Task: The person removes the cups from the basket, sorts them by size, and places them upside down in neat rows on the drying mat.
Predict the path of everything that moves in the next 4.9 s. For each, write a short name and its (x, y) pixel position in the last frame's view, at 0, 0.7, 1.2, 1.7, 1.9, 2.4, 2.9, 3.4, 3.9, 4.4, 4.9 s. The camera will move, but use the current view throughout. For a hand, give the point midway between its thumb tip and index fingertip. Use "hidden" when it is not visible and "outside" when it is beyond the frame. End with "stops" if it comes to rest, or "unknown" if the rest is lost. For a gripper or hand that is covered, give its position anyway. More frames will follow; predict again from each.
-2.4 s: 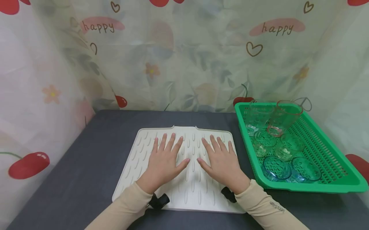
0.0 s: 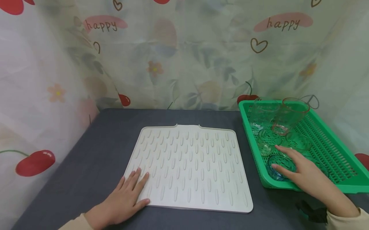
blue glass cup: (280, 167) (279, 167) (279, 167) (282, 160) (284, 153) (261, 147) (219, 160) (212, 164) (210, 166) (210, 165) (208, 161)
left hand: (151, 184) (152, 184) (151, 184) (152, 184) (149, 182) (159, 151) (199, 159) (206, 163) (205, 164) (203, 164) (203, 160)
right hand: (270, 153) (269, 162) (270, 165) (273, 155) (277, 148) (260, 144) (217, 156) (208, 163) (207, 164) (210, 161) (210, 159)

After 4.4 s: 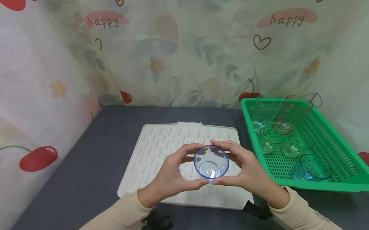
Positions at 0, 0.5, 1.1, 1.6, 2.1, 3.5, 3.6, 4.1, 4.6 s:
blue glass cup: (211, 163) (210, 159) (206, 155) (204, 153) (206, 151) (178, 119) (176, 121) (166, 125) (160, 132)
left hand: (204, 161) (204, 157) (201, 151) (197, 147) (196, 148) (155, 181) stops
right hand: (211, 159) (211, 156) (208, 157) (209, 158) (216, 150) (179, 113) (176, 115) (166, 118) (159, 126)

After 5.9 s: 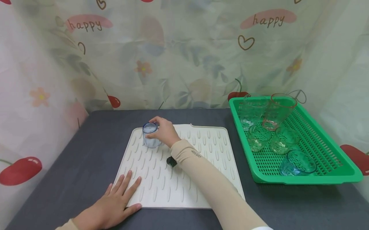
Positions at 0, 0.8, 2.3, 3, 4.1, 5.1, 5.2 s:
blue glass cup: (298, 164) (298, 164) (298, 164) (298, 164) (298, 166) (305, 158) (300, 160)
right hand: (149, 129) (150, 128) (272, 135) (296, 142) (288, 156) (293, 142) (288, 143)

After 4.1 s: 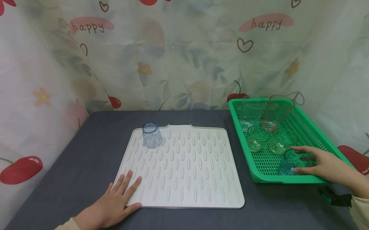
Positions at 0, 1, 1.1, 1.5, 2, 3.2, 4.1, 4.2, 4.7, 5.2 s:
blue glass cup: (294, 162) (294, 146) (288, 146) (252, 155) (212, 175) (197, 167) (195, 163) (195, 163) (193, 162) (191, 160)
right hand: (287, 157) (291, 142) (286, 142) (251, 154) (209, 171) (197, 163) (198, 164) (197, 165) stops

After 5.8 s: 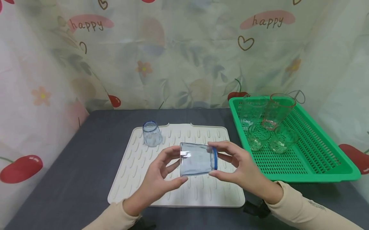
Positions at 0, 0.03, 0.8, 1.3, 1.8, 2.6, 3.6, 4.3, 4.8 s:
blue glass cup: (198, 159) (198, 159) (200, 142) (188, 122) (178, 120) (174, 126) (172, 133) stops
left hand: (184, 160) (185, 160) (178, 162) (159, 165) (145, 178) (145, 182) (145, 183) unknown
right hand: (208, 157) (208, 156) (207, 133) (191, 115) (179, 114) (173, 118) (170, 126) stops

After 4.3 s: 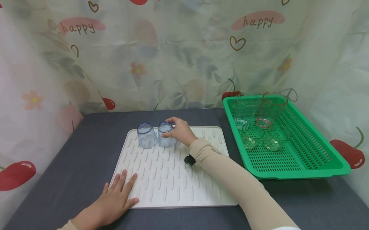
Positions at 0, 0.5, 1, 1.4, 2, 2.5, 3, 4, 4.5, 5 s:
right hand: (164, 128) (164, 128) (164, 129) (164, 128) (167, 122) (191, 109) (241, 95) (244, 122) (244, 129) (244, 133)

